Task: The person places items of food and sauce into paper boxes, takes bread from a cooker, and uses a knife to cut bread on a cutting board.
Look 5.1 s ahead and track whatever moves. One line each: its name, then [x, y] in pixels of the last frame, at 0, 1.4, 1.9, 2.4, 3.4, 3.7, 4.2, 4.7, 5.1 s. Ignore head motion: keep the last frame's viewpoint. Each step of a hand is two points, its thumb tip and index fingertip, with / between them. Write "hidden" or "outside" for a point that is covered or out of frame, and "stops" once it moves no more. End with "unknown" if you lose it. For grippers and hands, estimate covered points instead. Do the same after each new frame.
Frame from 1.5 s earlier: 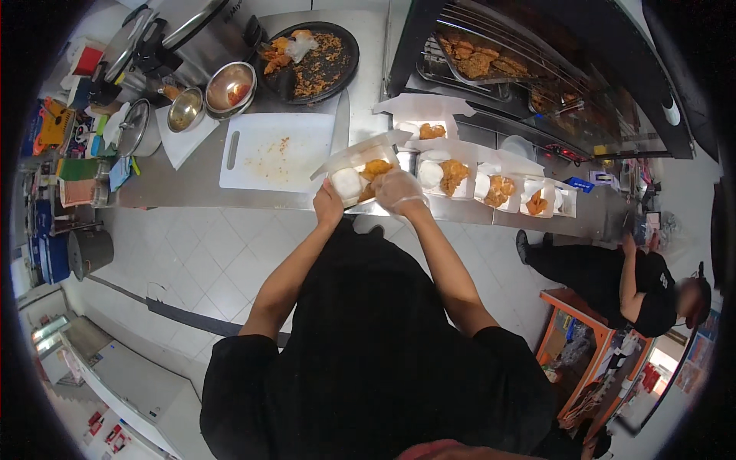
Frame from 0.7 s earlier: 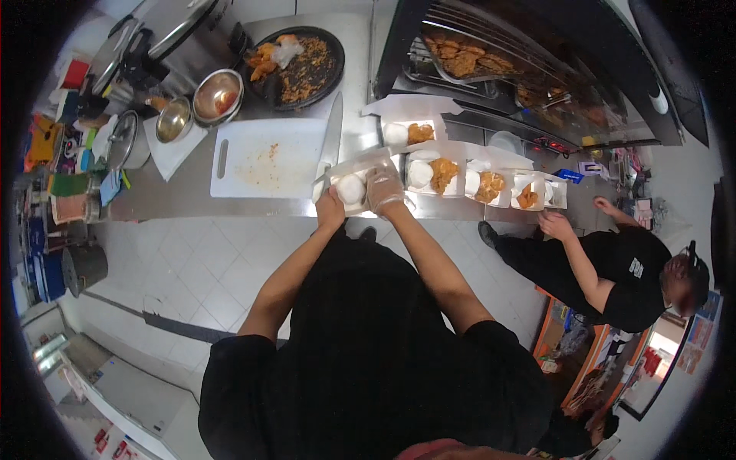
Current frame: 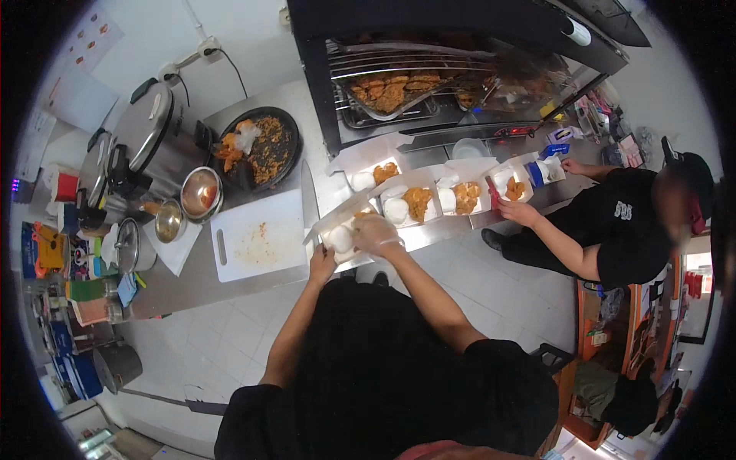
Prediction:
white paper order slip: [577, 31] [587, 43] [360, 245] hidden hidden hidden hidden hidden hidden
sliding glass door of food warmer: [489, 90] [489, 90] [489, 90] [489, 90] [489, 90] [531, 97] [518, 91] [448, 86] [404, 76]
clear plastic glove: [374, 233] [603, 83] [404, 252] [438, 260] [449, 242] [511, 125] [486, 105] [390, 112] [358, 127]
left hand: [331, 247]/[328, 245] [327, 249]/[325, 246] [363, 253]/[342, 234] [336, 225]/[336, 221] [333, 244]/[321, 242] [333, 243]/[327, 247] [330, 239]/[325, 245] [330, 241]/[326, 249] [331, 245]/[327, 252]
right hand: [354, 228]/[356, 222] [592, 52]/[594, 50] [376, 243]/[384, 239] [421, 244]/[426, 246] [432, 225]/[430, 226] [499, 101]/[499, 103] [474, 99]/[474, 95] [376, 107]/[379, 106] [339, 110]/[345, 113]

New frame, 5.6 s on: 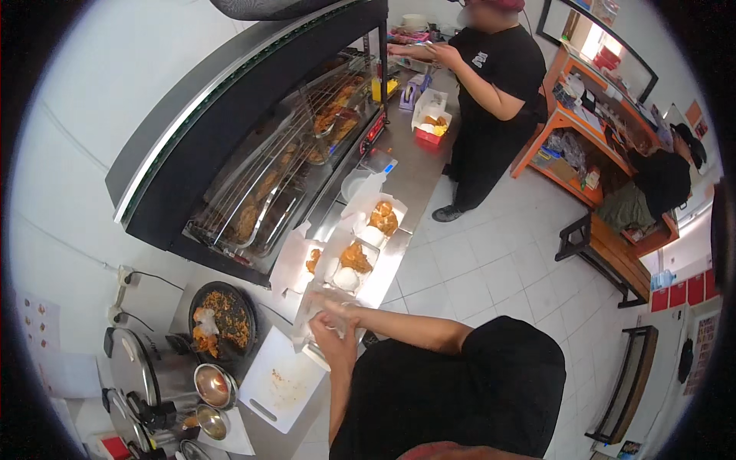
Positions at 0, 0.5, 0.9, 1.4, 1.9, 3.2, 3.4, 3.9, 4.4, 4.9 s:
paper box of rice and fried chicken: [351, 267] [351, 267] [351, 267] [351, 267] [351, 267] [351, 267] [351, 267] [351, 267] [349, 280] [397, 210]
paper box of rice and sauced chicken: [381, 223] [381, 223] [381, 223] [381, 223] [381, 223] [381, 223] [381, 223] [383, 222] [382, 227] [423, 172]
clear plastic glove: [330, 307] [372, 304] [375, 308] [342, 334] [333, 331] [199, 315] [208, 310] stops
left hand: [351, 318]/[329, 315] [359, 292]/[352, 299] [362, 318]/[347, 308] [314, 329]/[310, 328] [307, 347]/[306, 348] [220, 303]/[206, 292] [235, 315]/[229, 315] [365, 282]/[364, 287] [367, 252]/[366, 256] [414, 182]/[411, 185]
right hand: [313, 295]/[312, 302] [356, 308]/[346, 305] [370, 314]/[363, 300] [339, 319]/[333, 338] [336, 311]/[323, 339] [417, 301]/[417, 300] [423, 299]/[423, 299] [415, 210]/[419, 200] [402, 205]/[402, 209] [436, 154]/[439, 154]

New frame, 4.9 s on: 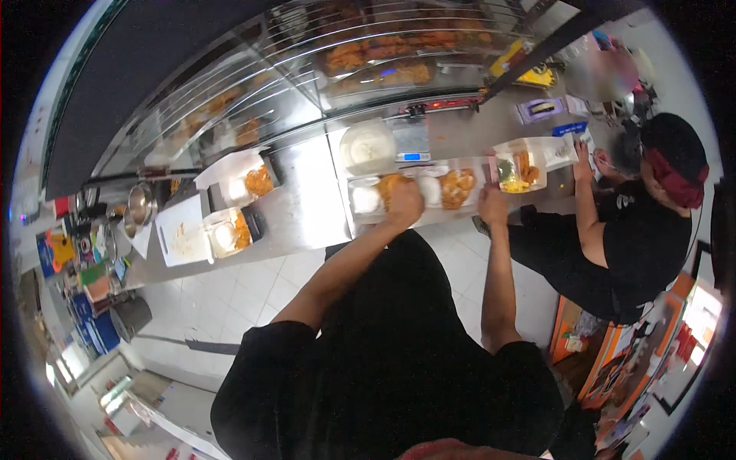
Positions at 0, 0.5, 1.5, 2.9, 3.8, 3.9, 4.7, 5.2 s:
paper box of rice and fried chicken: [231, 233] [231, 233] [267, 223] [256, 216] [257, 215] [255, 214] [248, 216] [248, 216]
paper box of rice and fried chicken: [381, 193] [394, 190] [402, 189] stops
paper box of rice and fried chicken: [247, 184] [247, 184] [274, 180] [318, 210] [309, 209] stops
left hand: [417, 195]/[411, 193] [355, 218]/[344, 226] [294, 226]/[297, 228] [288, 217]/[284, 215] [288, 218]/[283, 217] [284, 214]/[279, 211] [278, 221]/[274, 219] [285, 219]/[281, 220]
right hand: [480, 192]/[484, 194] [379, 208]/[384, 204] [309, 180]/[320, 185] [362, 218]/[367, 220] [354, 216]/[360, 216] [350, 217]/[354, 216] [354, 211]/[360, 208] [364, 207]/[368, 203]

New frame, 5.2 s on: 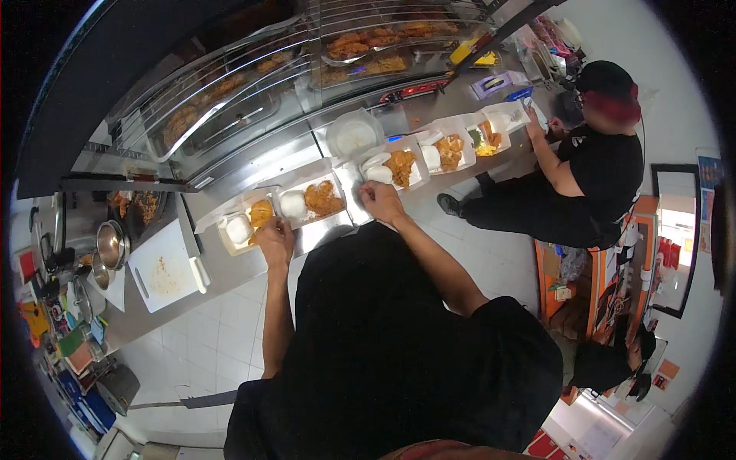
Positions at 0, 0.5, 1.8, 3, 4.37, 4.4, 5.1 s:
white paper order slip: hidden [384, 166] [364, 172] [377, 161] hidden hidden hidden
left hand: [285, 221]/[280, 223] [290, 217]/[285, 218] [337, 203]/[323, 184] [316, 215]/[311, 213] [325, 327]/[404, 292] [333, 348]/[417, 308] [415, 416]/[444, 347]
right hand: [362, 193]/[364, 190] [380, 173]/[380, 163] [382, 181]/[384, 180] [379, 168]/[376, 164] [404, 317]/[353, 281] [413, 331]/[359, 293] [450, 388]/[390, 351]

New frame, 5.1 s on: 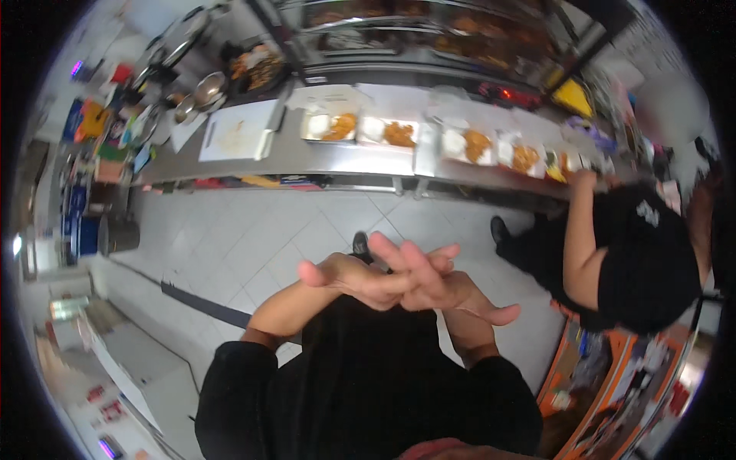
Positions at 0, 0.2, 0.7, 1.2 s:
left hand: [366, 282]/[442, 260] [288, 334]/[364, 286] [208, 322]/[220, 291] [192, 266]/[186, 262]
right hand: [427, 290]/[385, 225] [359, 295]/[319, 238] [191, 309]/[193, 296] [223, 212]/[227, 200]

